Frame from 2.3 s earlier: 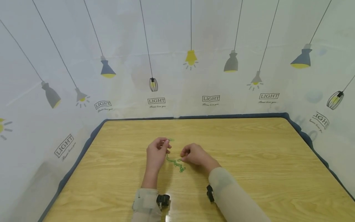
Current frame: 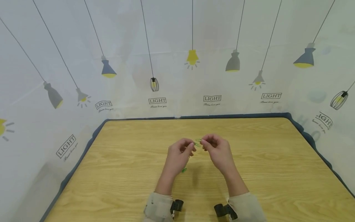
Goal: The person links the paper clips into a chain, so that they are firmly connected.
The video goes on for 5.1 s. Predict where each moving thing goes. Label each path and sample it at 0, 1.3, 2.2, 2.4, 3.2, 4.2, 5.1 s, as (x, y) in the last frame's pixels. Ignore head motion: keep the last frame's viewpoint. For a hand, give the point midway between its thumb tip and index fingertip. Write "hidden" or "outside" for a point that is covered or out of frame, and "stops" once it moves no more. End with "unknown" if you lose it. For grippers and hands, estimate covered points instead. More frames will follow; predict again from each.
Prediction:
green paper clip chain: (185, 165) (186, 160) (191, 146) (196, 144) (206, 141) (205, 139) (199, 152)
left hand: (195, 142) (193, 142) (190, 144) (189, 144) (180, 143) (169, 142) (182, 140)
right hand: (201, 139) (205, 138) (215, 135) (219, 135) (231, 133) (237, 132) (216, 133)

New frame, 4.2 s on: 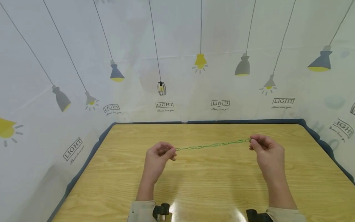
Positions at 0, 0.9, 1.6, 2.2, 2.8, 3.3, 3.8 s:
green paper clip chain: (214, 145) (207, 158) (201, 161) (203, 162) (206, 152) (208, 150) (209, 154)
left hand: (176, 147) (190, 145) (203, 144) (202, 146) (199, 144) (200, 146) (205, 150)
right hand: (248, 137) (225, 139) (206, 141) (203, 144) (215, 143) (217, 146) (215, 151)

